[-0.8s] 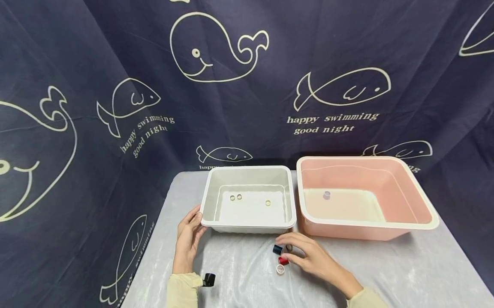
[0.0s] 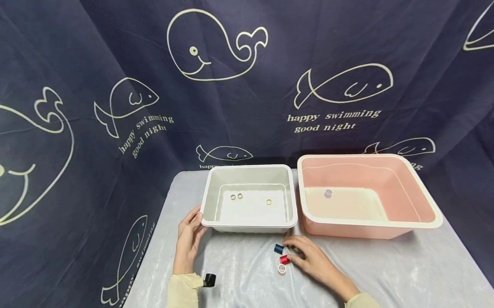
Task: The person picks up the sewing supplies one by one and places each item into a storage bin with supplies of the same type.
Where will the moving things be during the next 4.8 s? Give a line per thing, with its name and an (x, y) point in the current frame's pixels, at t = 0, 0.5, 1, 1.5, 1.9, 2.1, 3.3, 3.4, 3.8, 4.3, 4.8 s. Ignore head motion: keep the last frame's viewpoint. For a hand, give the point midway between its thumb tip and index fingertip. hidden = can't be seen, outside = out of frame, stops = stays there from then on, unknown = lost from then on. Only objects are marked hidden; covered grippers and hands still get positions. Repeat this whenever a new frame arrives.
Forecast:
gold metal thimble ring: (291, 246) (295, 248) (297, 245) (293, 247) (289, 245) (285, 247) (267, 214) (265, 211) (258, 191) (249, 176) (239, 168)
right hand: (291, 251) (295, 249) (299, 247) (297, 248) (291, 247) (289, 250) (271, 216) (270, 213) (261, 194) (252, 179) (242, 171)

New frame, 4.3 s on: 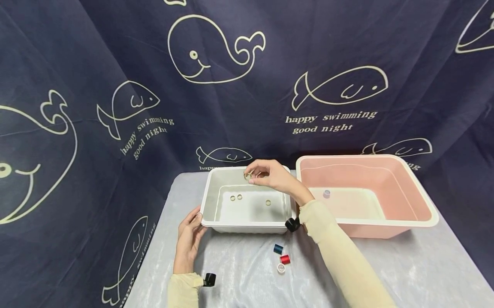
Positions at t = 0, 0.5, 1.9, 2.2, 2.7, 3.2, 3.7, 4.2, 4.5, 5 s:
gold metal thimble ring: (248, 176) (239, 169) (244, 194) (244, 195) (246, 196) stops
right hand: (251, 179) (242, 171) (249, 195) (250, 196) (252, 199) (252, 199) (251, 195) (245, 186) (244, 185) (250, 189)

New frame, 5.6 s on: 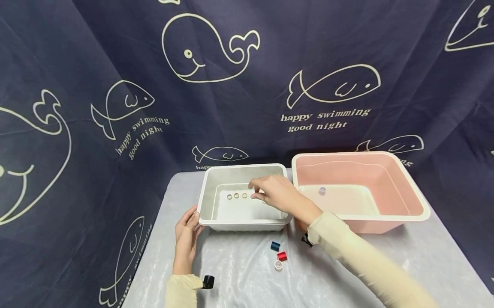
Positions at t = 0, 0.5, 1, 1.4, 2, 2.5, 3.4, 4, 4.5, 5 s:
pale yellow thread spool: (278, 265) (278, 265) (278, 265) (278, 265) (278, 265) (278, 265) (278, 265) (279, 265) (285, 256) (298, 240)
left hand: (202, 209) (200, 213) (205, 221) (230, 228) (261, 238) (275, 247) (286, 267) (288, 268) (293, 259) (306, 242)
right hand: (255, 194) (269, 194) (302, 186) (347, 182) (404, 185) (432, 197) (433, 203) stops

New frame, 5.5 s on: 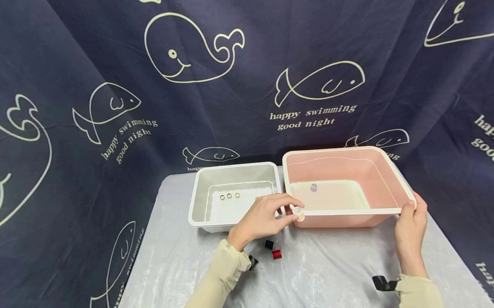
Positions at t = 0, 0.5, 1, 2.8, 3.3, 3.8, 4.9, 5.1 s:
pale yellow thread spool: (299, 214) (315, 187) (331, 168) (337, 184) (328, 190) hidden hidden (326, 186)
left hand: (305, 213) (322, 187) (338, 166) (343, 186) (333, 188) (334, 188) (350, 180) (352, 178)

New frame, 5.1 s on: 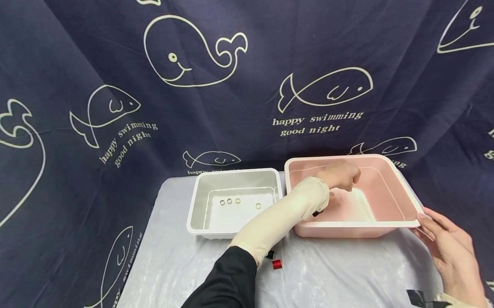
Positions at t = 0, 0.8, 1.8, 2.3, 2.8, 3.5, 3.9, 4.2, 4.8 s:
left hand: (357, 187) (362, 185) (360, 203) (349, 216) (333, 232) (314, 253) (304, 259) (293, 260) (277, 255)

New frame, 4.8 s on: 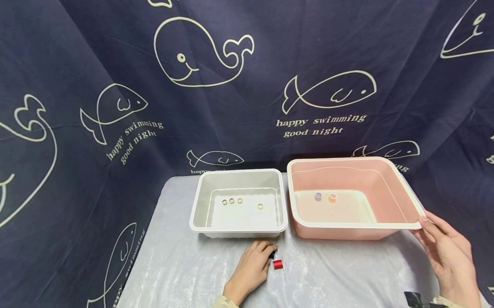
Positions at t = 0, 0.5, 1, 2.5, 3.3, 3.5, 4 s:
dark blue thread spool: (272, 255) (272, 255) (273, 255) (279, 255) (295, 256) (298, 253) (306, 243)
left hand: (278, 254) (277, 256) (278, 256) (288, 258) (302, 259) (305, 256) (313, 246)

